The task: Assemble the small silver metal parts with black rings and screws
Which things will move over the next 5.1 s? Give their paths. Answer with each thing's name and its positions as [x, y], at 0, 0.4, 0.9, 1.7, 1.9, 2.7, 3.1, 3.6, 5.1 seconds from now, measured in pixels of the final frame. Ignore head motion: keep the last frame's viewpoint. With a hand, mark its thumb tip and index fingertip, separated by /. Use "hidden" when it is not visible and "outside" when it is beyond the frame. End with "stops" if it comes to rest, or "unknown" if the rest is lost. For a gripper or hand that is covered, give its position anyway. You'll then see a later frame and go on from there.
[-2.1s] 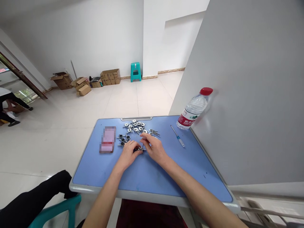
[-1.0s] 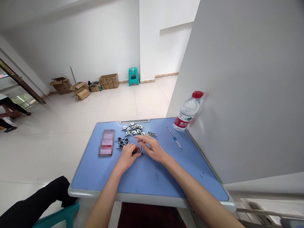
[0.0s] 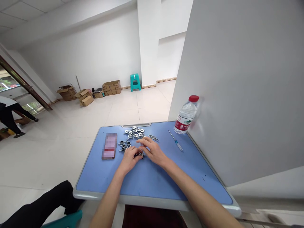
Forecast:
right hand: [141, 145]/[136, 142] [143, 144]/[135, 141] [141, 144]/[136, 139] [143, 144]/[135, 139] [141, 145]/[135, 141] [143, 145]/[136, 139] [143, 145]/[137, 136] [145, 144]/[137, 136] [138, 150]/[132, 147]

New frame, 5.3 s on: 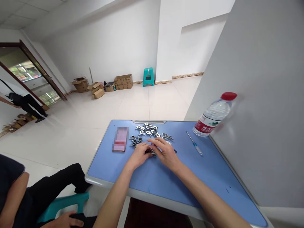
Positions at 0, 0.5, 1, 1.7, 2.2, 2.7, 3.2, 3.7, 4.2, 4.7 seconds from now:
right hand: [152, 145]/[145, 141] [152, 144]/[146, 140] [154, 144]/[147, 139] [154, 146]/[147, 138] [154, 148]/[145, 139] [156, 146]/[150, 134] [156, 145]/[151, 141] [157, 144]/[150, 136] stops

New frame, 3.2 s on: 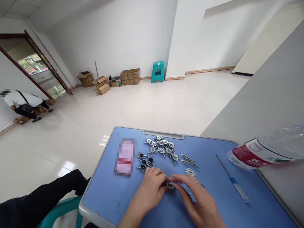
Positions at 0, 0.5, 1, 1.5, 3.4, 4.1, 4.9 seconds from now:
silver metal part with black center: [169, 185] [170, 186] [170, 186] [170, 184] [168, 185] [177, 191] [179, 199]

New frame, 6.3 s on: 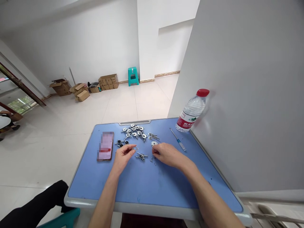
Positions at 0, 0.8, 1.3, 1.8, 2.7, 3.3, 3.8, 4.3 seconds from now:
thin silver metal clip: [135, 149] [139, 153] [141, 154] [139, 153] [137, 150] [139, 151] [156, 138] [155, 138]
left hand: [136, 150]/[136, 146] [140, 152]/[142, 150] [141, 154]/[142, 152] [142, 156]/[141, 153] [137, 150]/[135, 150] [137, 151]/[136, 152] [136, 149]/[136, 147] [142, 158]/[144, 154]
right hand: [157, 154]/[156, 158] [142, 151]/[140, 154] [142, 151]/[140, 154] [142, 152]/[139, 155] [155, 154]/[154, 158] [146, 148]/[145, 149] [160, 138]/[159, 141] [160, 141]/[160, 143]

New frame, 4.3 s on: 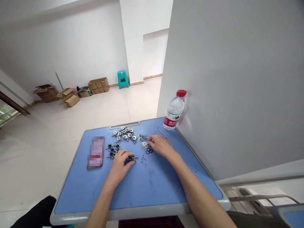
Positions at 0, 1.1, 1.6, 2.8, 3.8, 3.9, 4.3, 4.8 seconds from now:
small thin screwdriver: [149, 140] hidden [155, 142] hidden [152, 134] stops
silver metal part with black center: [130, 158] [131, 160] [131, 159] [132, 159] [131, 158] [131, 158] [130, 156] [111, 144]
left hand: [133, 161]/[135, 156] [130, 156]/[132, 156] [131, 157]/[133, 153] [129, 155]/[130, 159] [131, 161]/[132, 154] [131, 161]/[133, 155] [128, 158]/[130, 157] [112, 145]/[112, 143]
right hand: [150, 142]/[149, 143] [133, 155]/[133, 159] [152, 146]/[153, 150] [131, 157]/[129, 157] [153, 135]/[152, 136] stops

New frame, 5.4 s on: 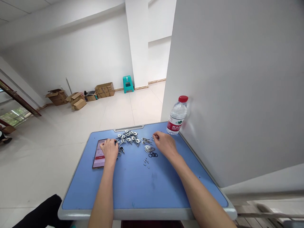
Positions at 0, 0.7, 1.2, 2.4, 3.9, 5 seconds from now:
small thin screwdriver: [155, 137] [155, 138] [153, 139] [153, 145] [138, 153] [137, 156]
silver metal part with cover plate: [138, 141] [138, 141] [136, 140] [135, 158] stops
left hand: [116, 143]/[116, 141] [124, 147]/[121, 145] [135, 143]/[141, 140] [136, 160]/[138, 158] [135, 163]/[136, 161] [136, 163]/[135, 161]
right hand: [155, 136]/[152, 138] [155, 138]/[152, 139] [153, 139]/[150, 140] [153, 148]/[152, 151] [138, 147]/[139, 149] [136, 151]/[137, 156]

